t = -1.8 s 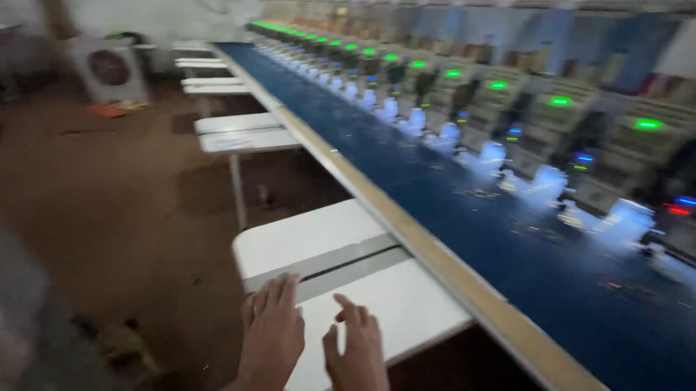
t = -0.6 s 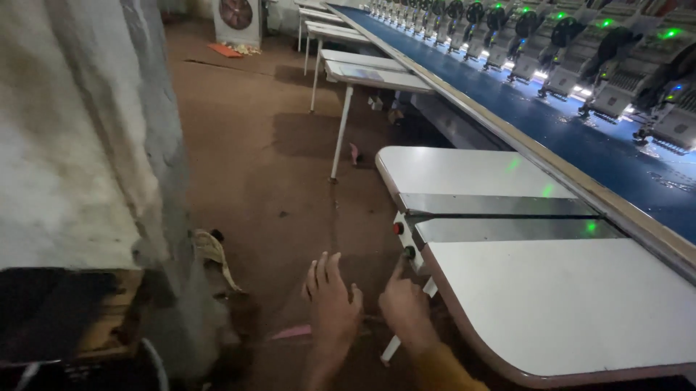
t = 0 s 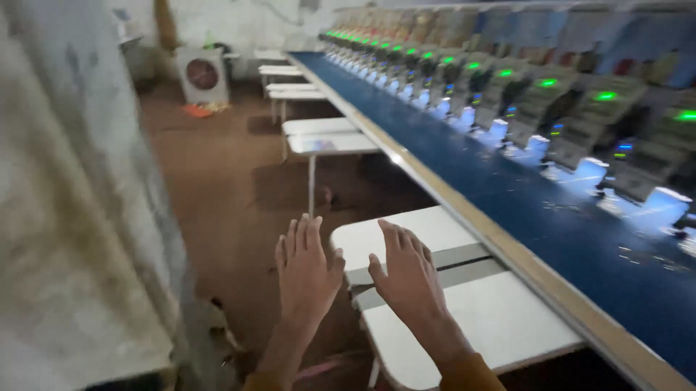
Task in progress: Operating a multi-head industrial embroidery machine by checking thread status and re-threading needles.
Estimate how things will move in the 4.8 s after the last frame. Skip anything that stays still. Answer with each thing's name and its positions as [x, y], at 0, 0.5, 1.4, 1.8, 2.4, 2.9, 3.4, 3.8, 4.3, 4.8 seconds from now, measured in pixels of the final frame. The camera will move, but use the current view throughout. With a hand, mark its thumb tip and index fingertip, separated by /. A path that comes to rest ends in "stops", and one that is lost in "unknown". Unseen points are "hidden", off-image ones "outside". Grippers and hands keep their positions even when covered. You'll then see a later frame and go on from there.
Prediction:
left hand: [339, 252]/[319, 219] outside/[681, 221] outside outside outside outside outside outside outside outside
right hand: [371, 256]/[380, 224] outside outside outside outside outside outside outside outside outside

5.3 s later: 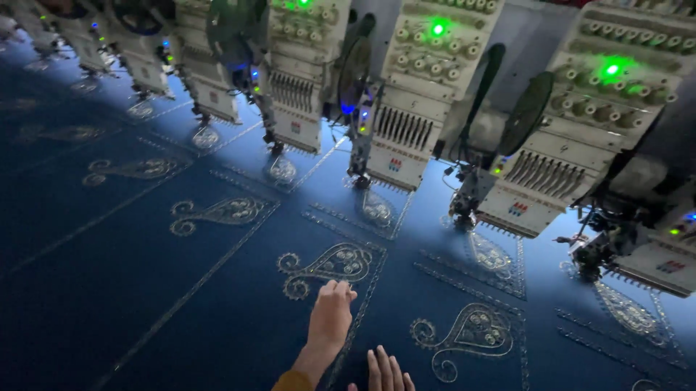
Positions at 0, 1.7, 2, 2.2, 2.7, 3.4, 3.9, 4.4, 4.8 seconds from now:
left hand: [352, 292]/[350, 301] [283, 277]/[297, 302] [195, 366]/[187, 373] outside unknown

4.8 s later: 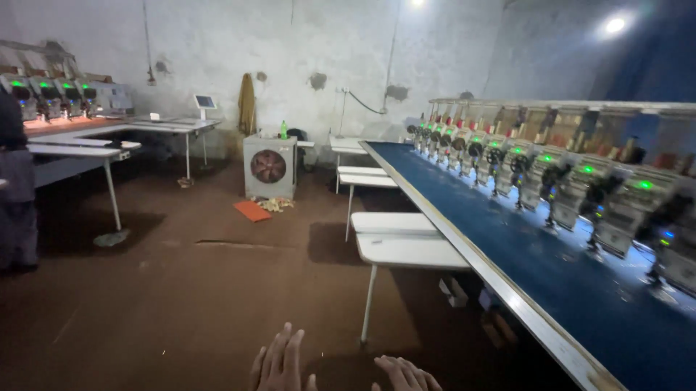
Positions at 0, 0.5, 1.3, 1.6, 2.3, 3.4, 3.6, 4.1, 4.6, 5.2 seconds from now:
left hand: [315, 379]/[300, 333] [271, 267]/[280, 262] [300, 188]/[300, 179] [300, 167]/[299, 158] [318, 144]/[316, 141] [376, 145]/[377, 143] [389, 147]/[391, 146] [413, 152]/[415, 153] [433, 167]/[435, 168] [453, 183]/[454, 183]
right hand: [376, 387]/[377, 359] [342, 280]/[343, 263] [320, 181]/[322, 176] [316, 167]/[318, 165] [331, 150]/[333, 147] [388, 153]/[392, 153] [397, 152]/[402, 152] [415, 155]/[418, 155] [435, 168]/[438, 169] [456, 185]/[457, 186]

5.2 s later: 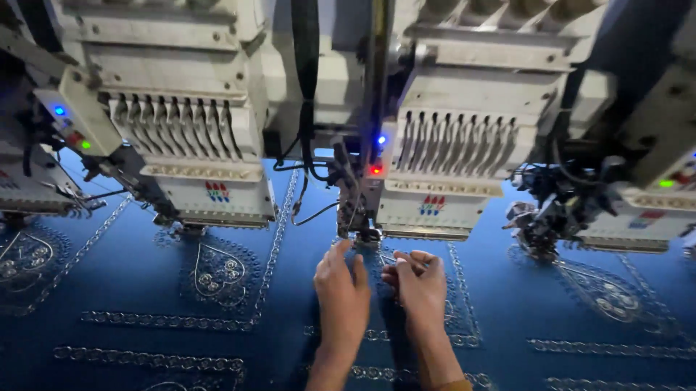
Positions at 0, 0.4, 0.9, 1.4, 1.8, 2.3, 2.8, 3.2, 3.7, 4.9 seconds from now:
metallic embroidery needle thread: hidden [376, 241] [383, 258] [382, 259] [380, 257] [383, 261] [377, 252] [381, 257] [390, 218] [383, 216]
left hand: [356, 256]/[352, 242] [361, 264]/[356, 249] [367, 256]/[366, 246] [382, 237]/[390, 242] [368, 265]/[377, 270] [383, 247]/[390, 248] [365, 291]/[371, 308] [380, 252]/[385, 251] [368, 243]/[373, 229] [385, 242]/[390, 251]
right hand: [403, 258]/[410, 256] [377, 241]/[405, 246] [388, 254]/[405, 254] [396, 286]/[402, 272] [376, 244]/[381, 264] [381, 310]/[375, 319] [381, 252]/[385, 252] [365, 324]/[356, 327] [412, 216]/[407, 212] [388, 203]/[380, 206]

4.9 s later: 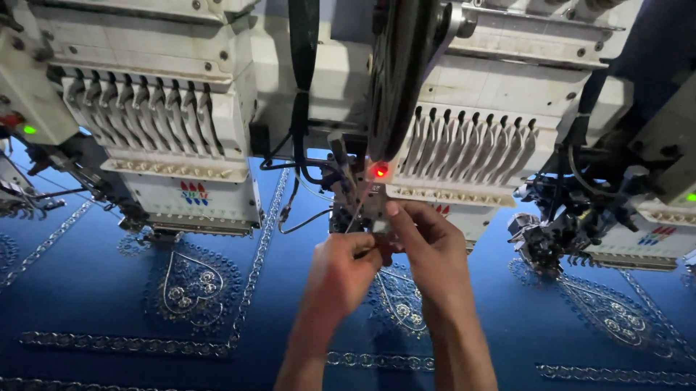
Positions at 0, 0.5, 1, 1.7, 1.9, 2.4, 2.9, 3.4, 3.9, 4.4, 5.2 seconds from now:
metallic embroidery needle thread: [386, 223] [405, 254] [393, 266] [386, 242] [387, 240] [385, 238] [380, 238] [379, 247] [369, 264] [374, 254] [376, 250]
left hand: [387, 253]/[392, 262] [404, 230]/[407, 223] [394, 266]/[399, 268] [369, 244]/[379, 255] [372, 238]/[381, 248] [375, 241]/[383, 247] [375, 245]/[380, 252] [365, 250]/[369, 252] [365, 261]/[366, 268] [362, 251]/[367, 250] [367, 259]/[371, 244]
right hand: [393, 208]/[384, 212] [406, 283]/[413, 298] [385, 284]/[378, 284] [396, 236]/[392, 236] [397, 235]/[394, 232] [403, 228]/[403, 226] [395, 234]/[396, 232] [393, 243]/[393, 235] [370, 271]/[373, 264] [379, 257]/[382, 262] [380, 255]/[384, 261]

